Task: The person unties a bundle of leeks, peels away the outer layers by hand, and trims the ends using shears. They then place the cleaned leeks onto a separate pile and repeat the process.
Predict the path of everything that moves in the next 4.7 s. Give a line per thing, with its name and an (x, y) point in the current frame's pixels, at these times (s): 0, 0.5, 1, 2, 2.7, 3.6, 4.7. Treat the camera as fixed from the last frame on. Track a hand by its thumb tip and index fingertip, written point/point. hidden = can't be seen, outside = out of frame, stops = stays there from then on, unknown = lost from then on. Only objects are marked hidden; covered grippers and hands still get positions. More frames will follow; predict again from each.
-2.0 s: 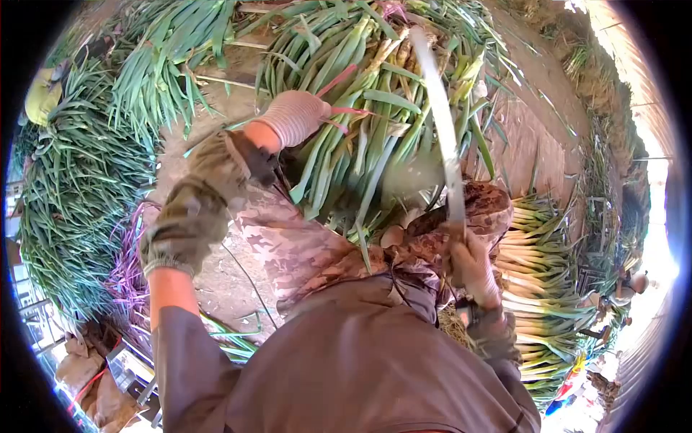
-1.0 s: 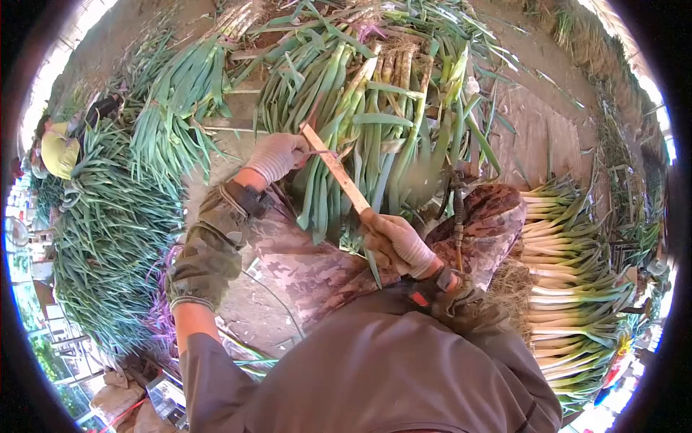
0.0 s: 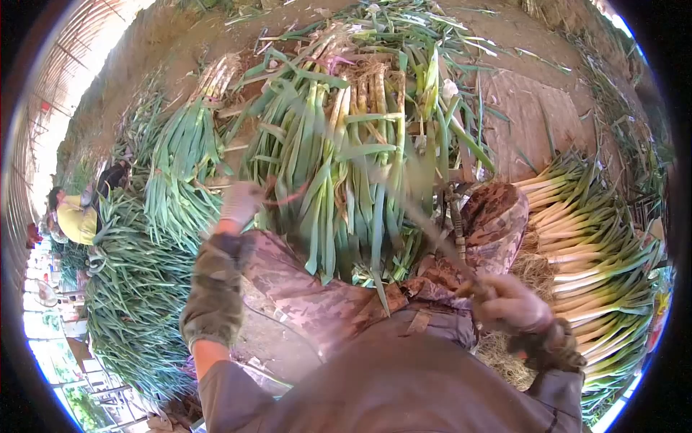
long knife: (427, 231) (333, 124) (325, 102) (367, 135) (336, 135) (345, 120) (357, 137)
reddish plastic tie: (283, 199) (89, 119) (258, 121) (272, 123) hidden hidden hidden
left hand: (259, 197)/(261, 195) (108, 136)/(106, 127) (293, 146)/(291, 147) (291, 146)/(291, 144) (311, 59)/(313, 57) (313, 66)/(314, 65) (314, 58)/(316, 56)
right hand: (473, 299)/(456, 294) (341, 144)/(334, 154) (313, 107)/(313, 112) (363, 171)/(363, 178) (332, 131)/(332, 140) (336, 111)/(335, 118) (349, 146)/(347, 152)

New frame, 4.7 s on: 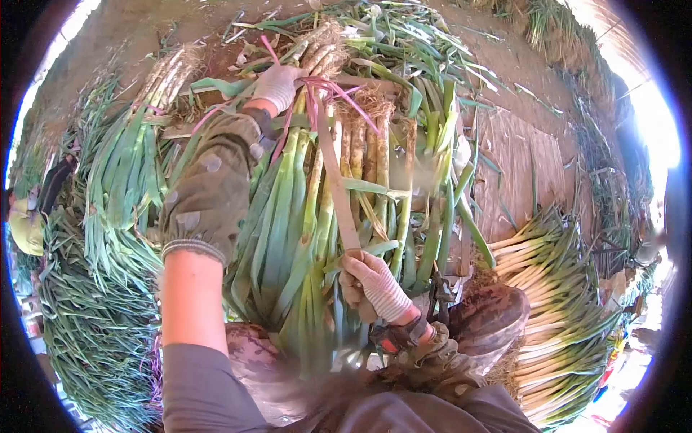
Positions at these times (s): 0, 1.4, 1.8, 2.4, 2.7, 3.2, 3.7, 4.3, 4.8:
long knife: (338, 193) (388, 233) (349, 259) (284, 303) (220, 383) (231, 390) stops
pink knotted plastic tie: (316, 92) (124, 377) (247, 414) hidden hidden hidden hidden hidden hidden
bunch of unpeeled leeks: (330, 211) (330, 211) (330, 211) (330, 211) (330, 211) (330, 211) (330, 211) (332, 228) (345, 245)
left hand: (301, 80)/(303, 76) (159, 385)/(152, 378) (230, 414)/(230, 412) (214, 410)/(219, 406) (261, 426)/(254, 412) (219, 390)/(217, 389) (208, 311)/(184, 274) (287, 243)/(259, 219) (338, 275)/(332, 248)
right hand: (346, 259)/(341, 265) (389, 328)/(382, 331) (362, 338)/(358, 338) (320, 418)/(314, 403) (284, 431)/(264, 419) (371, 382)/(377, 357) (389, 329)/(420, 296) (371, 232)/(389, 224) (380, 245)/(372, 226)

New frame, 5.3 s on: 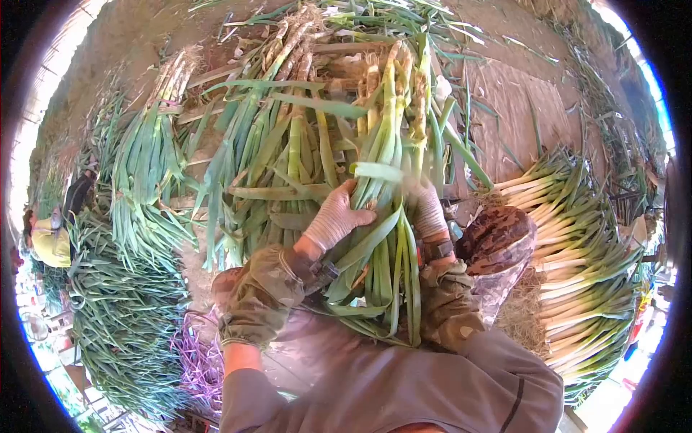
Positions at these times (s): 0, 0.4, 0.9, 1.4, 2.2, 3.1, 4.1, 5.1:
metal shears tool: hidden hidden hidden (449, 222) (403, 254) (404, 242) (409, 229) (440, 254)
bunch of unpeeled leeks: (384, 184) (354, 177) (359, 184) (364, 196) (344, 181) stops
single leek: hidden hidden hidden (401, 176) (401, 176) (401, 176) (401, 176) (407, 203)
left hand: (372, 215)/(367, 186) (315, 188)/(301, 173) (372, 255)/(371, 211) (367, 263)/(362, 233) (416, 258)/(412, 251) (415, 257)/(414, 253) (422, 243)/(424, 235) (412, 224)/(400, 218)
right hand: (409, 177)/(403, 169) (401, 147)/(415, 144) (377, 212)/(382, 195) (449, 239)/(449, 231) (437, 318)/(449, 272) (474, 296)/(471, 259) (467, 233)/(451, 215) (440, 293)/(450, 264)

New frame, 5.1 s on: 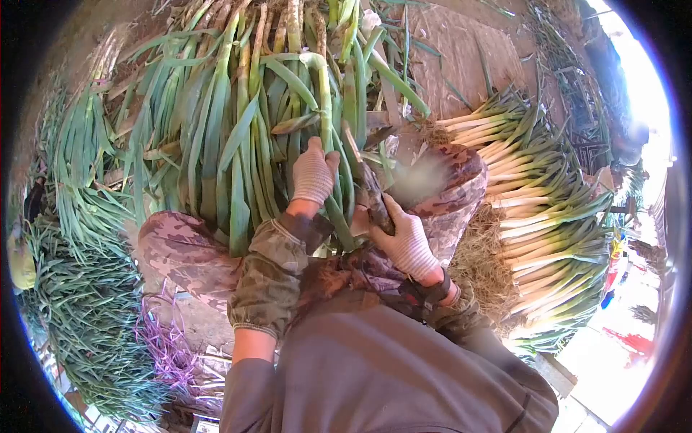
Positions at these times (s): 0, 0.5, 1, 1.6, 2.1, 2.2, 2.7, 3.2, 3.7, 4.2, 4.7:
metal shears tool: (369, 182) (360, 183) (347, 134) (341, 88) (350, 123) (366, 121) (336, 130) (343, 134) (333, 135) (325, 116) (318, 76)
single leek: (327, 130) (326, 128) (325, 123) (324, 116) (327, 116) (335, 119) (378, 98) stops
left hand: (334, 152)/(321, 149) (336, 155)/(324, 151) (333, 153)/(328, 145) (331, 156)/(331, 144) (338, 160)/(333, 139) (346, 166)/(339, 146) (310, 125)/(301, 111) (304, 112)/(291, 99) (302, 115)/(295, 99) (301, 117)/(295, 104) (305, 118)/(291, 96)
right hand: (373, 226)/(382, 192) (366, 223)/(377, 190) (355, 170)/(366, 140) (346, 119)/(357, 97) (359, 150)/(368, 122) (366, 151)/(376, 124) (353, 167)/(357, 131) (353, 175)/(359, 137) (349, 172)/(356, 135) (343, 150)/(351, 117) (327, 97)/(337, 77)

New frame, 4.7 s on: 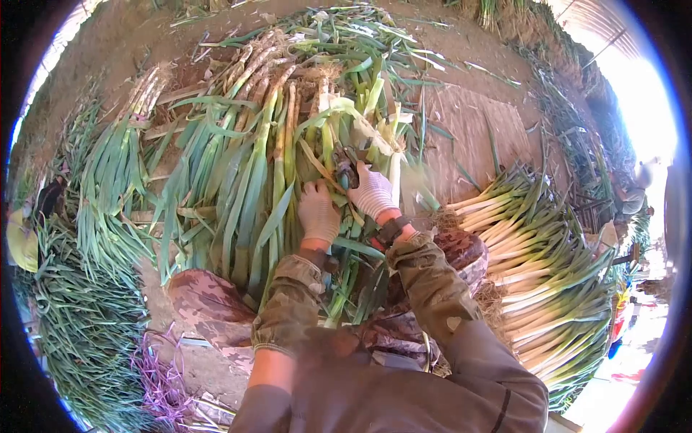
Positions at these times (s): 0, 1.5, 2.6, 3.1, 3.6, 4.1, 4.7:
metal shears tool: (345, 168) (367, 195) (345, 182) (339, 145) (343, 131) (362, 169) (343, 236)
single leek: (328, 146) (381, 172) (377, 155) stops
single leek: hidden (331, 138) (329, 138) (329, 130) (329, 137) (345, 140) (344, 151)
single leek: hidden hidden hidden hidden hidden (307, 148) (299, 169)
left hand: (331, 206)/(321, 185) (367, 238)/(361, 226) (324, 168)/(322, 165) (331, 174)/(321, 170) (332, 176)/(324, 172) (353, 178)/(345, 177) (316, 215)/(313, 202)
right hand: (352, 189)/(361, 170) (372, 230)/(383, 203) (352, 208)/(361, 194) (340, 165)/(350, 156) (339, 145)/(352, 139) (361, 192)/(372, 178) (349, 266)/(359, 238)

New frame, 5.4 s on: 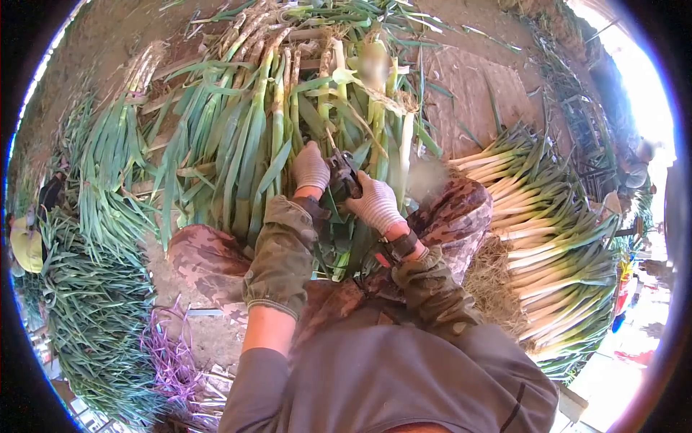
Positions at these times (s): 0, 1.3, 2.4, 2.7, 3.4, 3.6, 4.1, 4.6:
metal shears tool: (343, 170) (342, 97) (384, 179) (390, 151) (334, 181) (335, 180) (365, 188) (374, 185)
single leek: (296, 124) (325, 106) (351, 141) (373, 136) (358, 133) (358, 133) hidden hidden
left hand: (321, 158)/(315, 154) (335, 154)/(321, 149) (367, 185)/(350, 155) (396, 207)/(384, 176) (308, 169)/(295, 156) (304, 157)/(300, 153) (317, 157)/(315, 143) (325, 157)/(322, 141)
right hand: (349, 200)/(359, 178) (340, 111)/(351, 102) (395, 213)/(399, 182) (395, 186)/(401, 161) (341, 217)/(352, 191) (347, 215)/(353, 196) (365, 228)/(370, 203) (368, 225)/(375, 204)

